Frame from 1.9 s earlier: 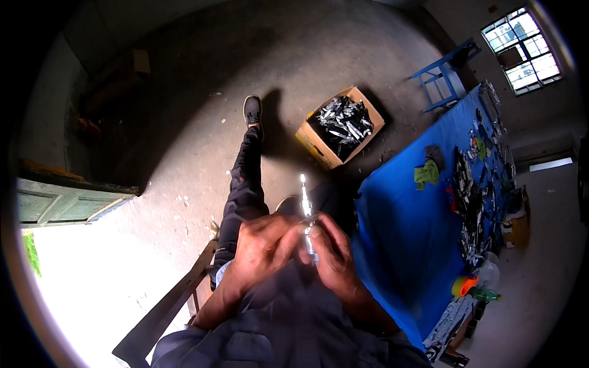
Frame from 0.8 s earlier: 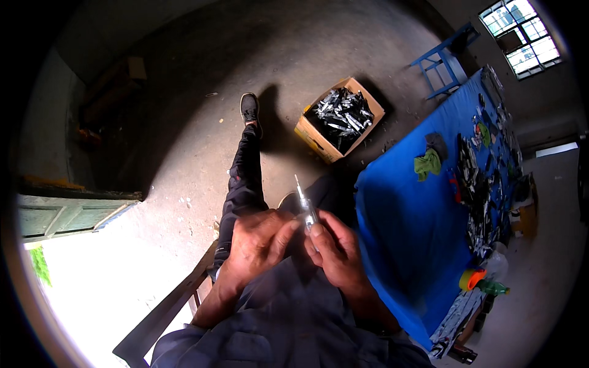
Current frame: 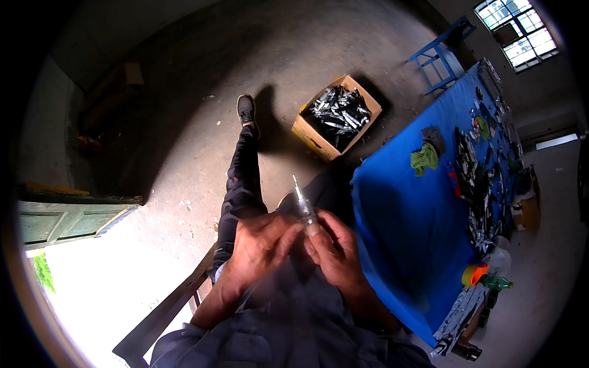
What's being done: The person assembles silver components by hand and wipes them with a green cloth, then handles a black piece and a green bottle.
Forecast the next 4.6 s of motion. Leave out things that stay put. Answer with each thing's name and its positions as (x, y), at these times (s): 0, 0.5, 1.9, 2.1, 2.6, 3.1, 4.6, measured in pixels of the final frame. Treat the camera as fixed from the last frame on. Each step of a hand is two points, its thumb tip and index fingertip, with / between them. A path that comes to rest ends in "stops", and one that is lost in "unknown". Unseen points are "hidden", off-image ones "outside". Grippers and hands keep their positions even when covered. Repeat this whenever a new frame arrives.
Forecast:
silver pen-shaped component: (306, 210) (308, 210) (319, 216) (316, 220) (295, 231) (286, 220) (298, 208)
pale utility knife: hidden hidden (292, 211) (279, 210) hidden hidden hidden
left hand: (294, 227)/(294, 225) (298, 227)/(298, 225) (286, 221)/(284, 220) (275, 222)/(275, 224) (279, 236)/(279, 236) (274, 232)/(273, 229) (305, 227)/(303, 229)
right hand: (310, 224)/(301, 213) (312, 224)/(304, 214) (318, 224)/(313, 206) (315, 228)/(315, 211) (290, 235)/(299, 222) (283, 235)/(294, 220) (310, 249)/(307, 236)

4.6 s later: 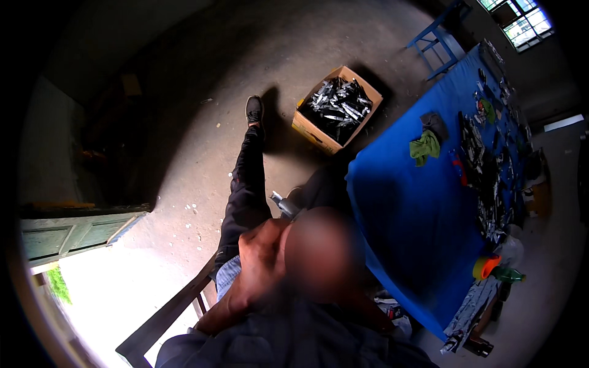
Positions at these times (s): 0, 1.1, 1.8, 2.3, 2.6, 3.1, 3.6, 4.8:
silver pen-shaped component: (287, 208) (306, 208) (310, 223) (314, 225) (357, 216) (443, 207) (432, 197) (433, 200)
pale utility knife: hidden (277, 210) (253, 198) (261, 191) (265, 187) (351, 140) hidden (421, 137)
green cloth: (424, 147) (424, 147) (424, 147) (424, 147) (424, 147) (424, 147) (424, 147) (428, 192)
left hand: (293, 228)/(292, 230) (272, 218)/(272, 228) (251, 205)/(254, 219) (289, 226)/(285, 228) (262, 196)/(259, 200) (334, 152)/(333, 144) (391, 128)/(394, 115) (416, 199)/(421, 196)
right hand: (303, 249)/(300, 236) (317, 240)/(319, 224) (320, 236)/(320, 218) (319, 236)/(318, 220) (371, 223)/(368, 213) (454, 203)/(444, 205) (439, 193)/(431, 197) (445, 196)/(434, 193)

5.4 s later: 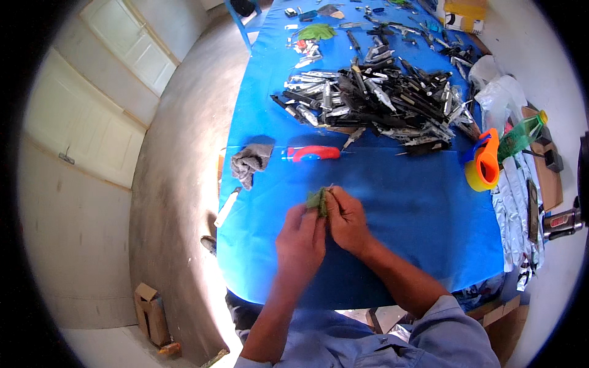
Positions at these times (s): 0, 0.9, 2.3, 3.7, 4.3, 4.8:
silver pen-shaped component: (327, 191) (311, 221) (311, 225) (307, 225) (311, 223) (305, 229)
green cloth: (318, 201) (281, 231) (282, 249) (288, 236) (297, 239) (280, 249)
left hand: (319, 220)/(315, 210) (288, 245)/(282, 240) (285, 260)/(280, 254) (292, 247)/(287, 240) (301, 253)/(298, 249) (283, 261)/(280, 254)
right hand: (324, 196)/(323, 201) (321, 199)/(319, 201) (318, 201)/(311, 204) (312, 205)/(311, 206) (313, 203)/(313, 208) (310, 204)/(314, 210)

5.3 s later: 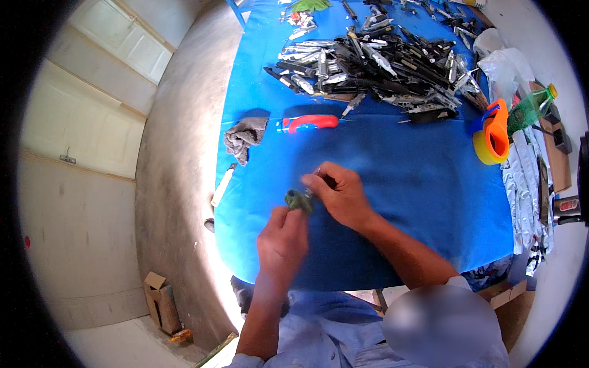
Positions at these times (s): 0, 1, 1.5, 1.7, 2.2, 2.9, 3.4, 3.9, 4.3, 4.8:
silver pen-shaped component: (307, 193) (308, 201) (308, 206) (310, 204) (309, 208) (307, 215) (275, 218) (235, 228) (240, 229) (262, 201)
green cloth: (298, 201) (304, 193) (295, 226) (280, 238) (313, 204) (276, 241) (278, 236) (280, 231) stops
left hand: (301, 219)/(298, 214) (306, 212)/(302, 203) (296, 241)/(296, 237) (282, 244)/(279, 239) (311, 222)/(310, 216) (290, 230)/(281, 214) (259, 214)/(281, 202) (207, 227)/(232, 210) (238, 229)/(246, 216) (265, 205)/(265, 193)
right hand: (305, 180)/(314, 186) (308, 174)/(321, 184) (307, 176)/(322, 185) (307, 172)/(323, 185) (311, 171)/(326, 188) (313, 173)/(320, 191) (315, 168)/(316, 188) (312, 172)/(317, 191) (307, 181)/(317, 196) (307, 181)/(312, 187)

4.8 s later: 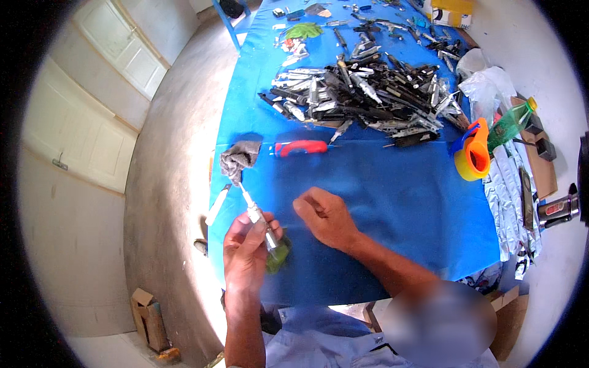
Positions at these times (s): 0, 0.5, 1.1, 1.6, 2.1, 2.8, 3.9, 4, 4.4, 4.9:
silver pen-shaped component: (259, 219) (290, 197) stops
black pen-shaped component: hidden hidden hidden (330, 140) (305, 191) (300, 201) (290, 219) (291, 218) (288, 213) (308, 171)
left hand: (260, 223)/(260, 212) (290, 201)/(282, 197) (338, 123)/(341, 105) (296, 180)/(309, 162) (292, 236)/(293, 228) (301, 243)/(290, 235) (285, 228)/(277, 213) (284, 228)/(277, 212) (285, 225)/(276, 208) (309, 212)/(304, 202)
right hand: (299, 202)/(304, 207) (314, 184)/(315, 183) (307, 187)/(306, 188) (319, 177)/(312, 172) (309, 201)/(292, 191) (304, 206)/(285, 197) (292, 223)/(278, 217) (292, 224)/(279, 218) (292, 220)/(279, 214) (310, 184)/(305, 169)

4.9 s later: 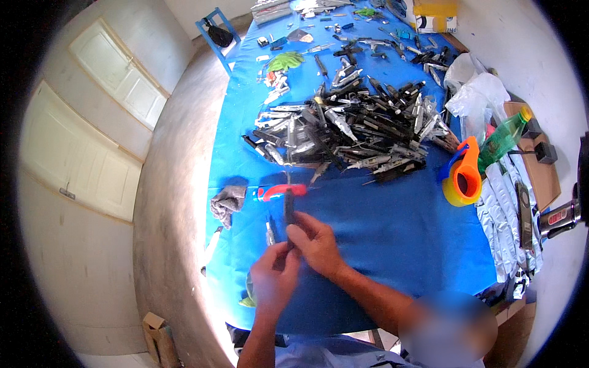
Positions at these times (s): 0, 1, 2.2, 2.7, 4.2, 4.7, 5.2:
black pen-shaped component: hidden hidden hidden hidden (317, 138) (290, 210) (286, 229)
silver tapered component: (341, 125) (341, 125) (317, 129) (322, 128) stops
left hand: (293, 252)/(288, 243) (329, 163)/(321, 154) (314, 154)/(309, 150) (322, 147)/(313, 148) (279, 137)/(282, 139) (254, 223)/(257, 220) (271, 262)/(266, 253)
right hand: (292, 226)/(288, 211) (297, 221)/(294, 218) (280, 230)/(276, 230) (280, 227)/(280, 228) (279, 225)/(279, 224) (296, 216)/(303, 200) (288, 231)/(301, 193)

